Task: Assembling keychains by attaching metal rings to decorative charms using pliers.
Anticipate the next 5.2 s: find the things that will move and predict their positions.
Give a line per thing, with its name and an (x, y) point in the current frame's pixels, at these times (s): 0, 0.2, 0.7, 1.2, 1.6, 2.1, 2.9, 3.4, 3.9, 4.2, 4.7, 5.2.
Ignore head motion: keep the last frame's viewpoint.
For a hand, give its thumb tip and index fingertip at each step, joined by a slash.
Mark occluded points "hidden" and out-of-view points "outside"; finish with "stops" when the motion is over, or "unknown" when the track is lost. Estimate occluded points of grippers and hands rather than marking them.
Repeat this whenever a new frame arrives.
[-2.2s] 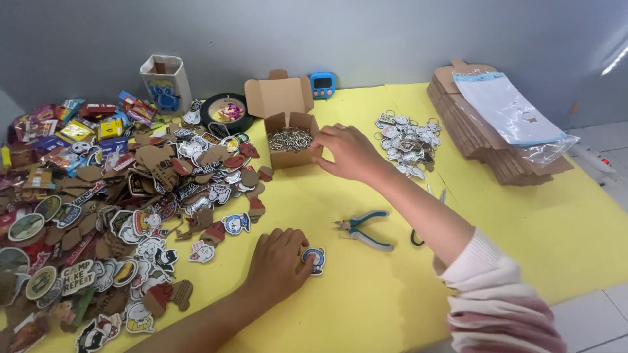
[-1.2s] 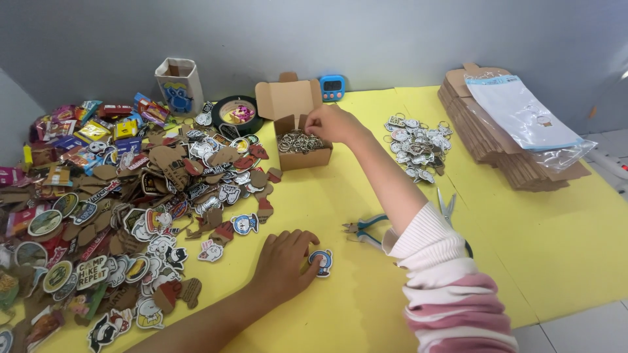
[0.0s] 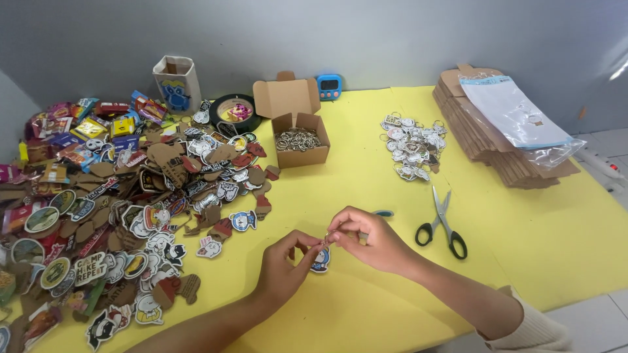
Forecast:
metal key ring with chain: (327, 241) (329, 242) (327, 248) (327, 249) (327, 248) (328, 249) (326, 247) (319, 246) (326, 260) (329, 262) (331, 250) (329, 255)
teal-handled pliers: (371, 225) (371, 225) (371, 225) (371, 225) (371, 225) (371, 225) (371, 225) (363, 223) (350, 244) (347, 250) (355, 242) (351, 247)
left hand: (320, 248)/(318, 249) (320, 250)/(321, 251) (321, 252)/(321, 251) (325, 257)/(325, 252) (323, 251)/(324, 249) (326, 255)/(325, 252) (321, 252)/(322, 253) (316, 248)/(316, 249) (322, 260)/(322, 257) (322, 259)/(320, 263) (325, 252)/(324, 258) (327, 254)/(326, 261)
right hand: (333, 235)/(334, 235) (340, 238)/(331, 235) (329, 248)/(330, 249) (330, 247)/(331, 242) (331, 246)/(330, 246) (331, 246)/(330, 246) (332, 249)/(331, 243) (370, 243)/(365, 214) (331, 258)/(337, 253) (334, 261)/(333, 253) (334, 248)/(341, 246) (334, 255)/(338, 253)

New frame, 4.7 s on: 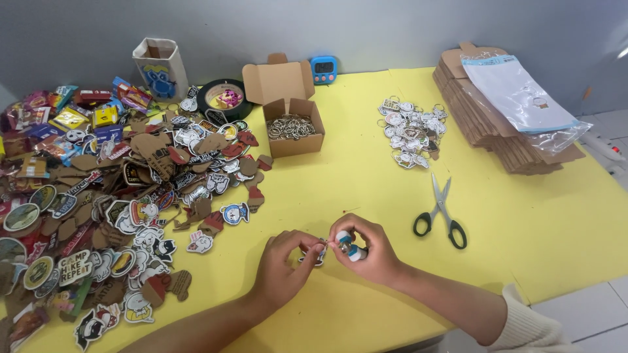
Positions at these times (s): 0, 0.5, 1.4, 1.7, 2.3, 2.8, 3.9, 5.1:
metal key ring with chain: (326, 245) (324, 251) (310, 242) (312, 242) (310, 247) (314, 253) (316, 256) (316, 260)
teal-handled pliers: (348, 246) (344, 252) (337, 242) (337, 241) (336, 243) (337, 246) stops
left hand: (320, 247)/(319, 253) (322, 250)/(321, 257) (304, 240)/(302, 247) (306, 240)/(310, 243) (308, 243)/(314, 258) (308, 247)/(322, 260) (308, 251)/(310, 266) (306, 260)/(301, 273)
right hand: (329, 243)/(337, 241) (329, 249)/(333, 249) (324, 258)/(334, 232) (325, 259)/(335, 232) (325, 261)/(334, 234) (327, 265)/(335, 236) stops

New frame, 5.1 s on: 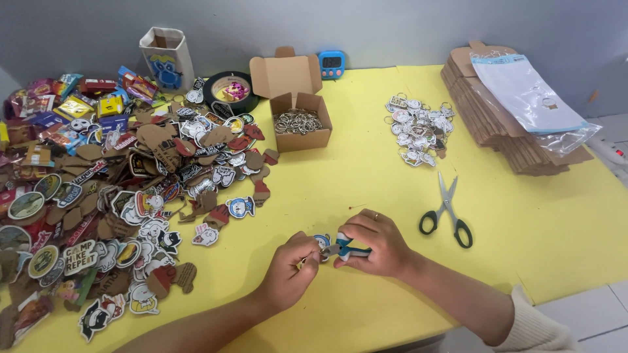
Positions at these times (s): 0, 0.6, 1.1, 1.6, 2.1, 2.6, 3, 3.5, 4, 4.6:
metal key ring with chain: (323, 256) (324, 260) (324, 257) (332, 258) (330, 251) (347, 223) (345, 230) stops
teal-handled pliers: (346, 247) (351, 251) (375, 192) stops
left hand: (313, 256)/(308, 269) (317, 261)/(311, 273) (316, 247)/(320, 265) (325, 252)/(332, 265) (330, 250)/(328, 251) (323, 253)/(313, 229) (322, 251)/(319, 238) (324, 249)/(325, 238) (326, 249)/(325, 233) (324, 247)/(326, 241)
right hand: (332, 266)/(343, 237) (341, 261)/(353, 233) (370, 203)/(376, 183) (335, 251)/(333, 243) (333, 252)/(332, 247) (356, 217)/(353, 217) (342, 232)/(342, 232) (336, 240)/(335, 237) stops

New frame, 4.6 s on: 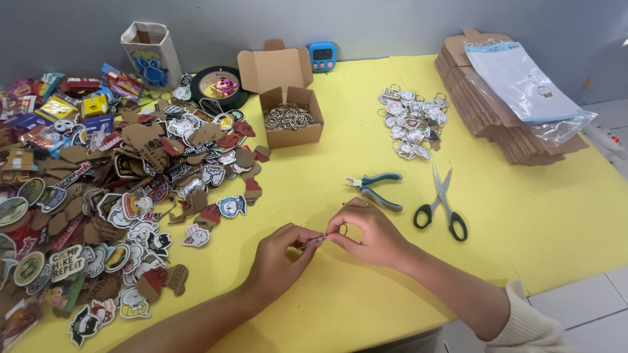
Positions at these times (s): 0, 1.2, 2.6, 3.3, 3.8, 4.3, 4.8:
metal key ring with chain: (341, 230) (345, 233) (343, 230) (344, 239) (344, 243) (339, 239) (337, 242)

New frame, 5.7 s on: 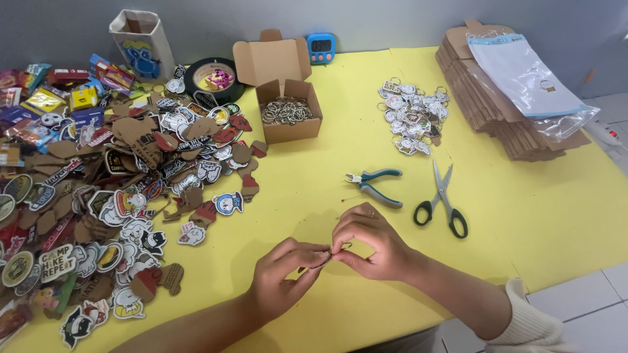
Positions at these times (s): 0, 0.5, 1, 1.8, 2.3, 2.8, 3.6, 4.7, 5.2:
blue and white cartoon charm: (314, 261) (314, 264) (313, 260) (318, 263) (312, 257) (310, 245) (299, 252) (310, 235) (312, 238)
metal key ring with chain: (342, 247) (342, 255) (337, 251) (331, 255) (328, 246) (329, 242) hidden (329, 232) (328, 232)
left hand: (321, 264)/(325, 260) (320, 268)/(324, 264) (321, 261)/(321, 258) (321, 270)/(322, 269) (317, 259)/(321, 251) (317, 248)/(316, 233) (323, 244)/(318, 254) (315, 235)/(314, 236) (317, 238)/(314, 240)
right hand: (330, 252)/(337, 251) (331, 253)/(337, 253) (331, 247)/(331, 247) (335, 258)/(340, 255) (332, 246)/(333, 245) (332, 242)/(334, 239) (324, 244)/(325, 239) (330, 228)/(333, 227) (327, 228)/(331, 228)

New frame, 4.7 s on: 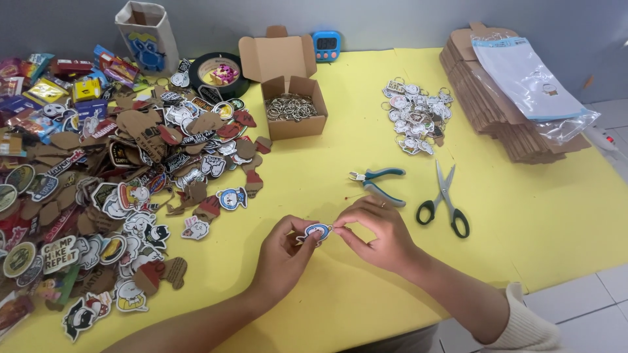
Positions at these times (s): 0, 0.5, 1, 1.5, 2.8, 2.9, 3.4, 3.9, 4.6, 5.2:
blue and white cartoon charm: (314, 232) (315, 235) (317, 234) (316, 235) (312, 237) (310, 235) (308, 232) (312, 229) (301, 244) (302, 242)
metal key ring with chain: (334, 229) (333, 229) (335, 225) (334, 231) (327, 240) (325, 240) (323, 238) (336, 226) (337, 239) (344, 238)
left hand: (319, 233)/(317, 233) (321, 235)/(317, 238) (320, 233)/(322, 217) (321, 237)/(324, 218) (325, 240)/(323, 227) (324, 238)/(323, 229) (323, 235)/(319, 226) (317, 229)/(313, 219) (326, 239)/(323, 245) (326, 237)/(324, 246)
right hand: (335, 225)/(338, 225) (332, 226)/(336, 225) (337, 222)/(339, 224) (335, 226)/(337, 228) (329, 232)/(337, 236) (326, 234)/(335, 236) (332, 231)/(331, 229) (339, 222)/(341, 225) (332, 233)/(335, 237) (335, 233)/(337, 237)

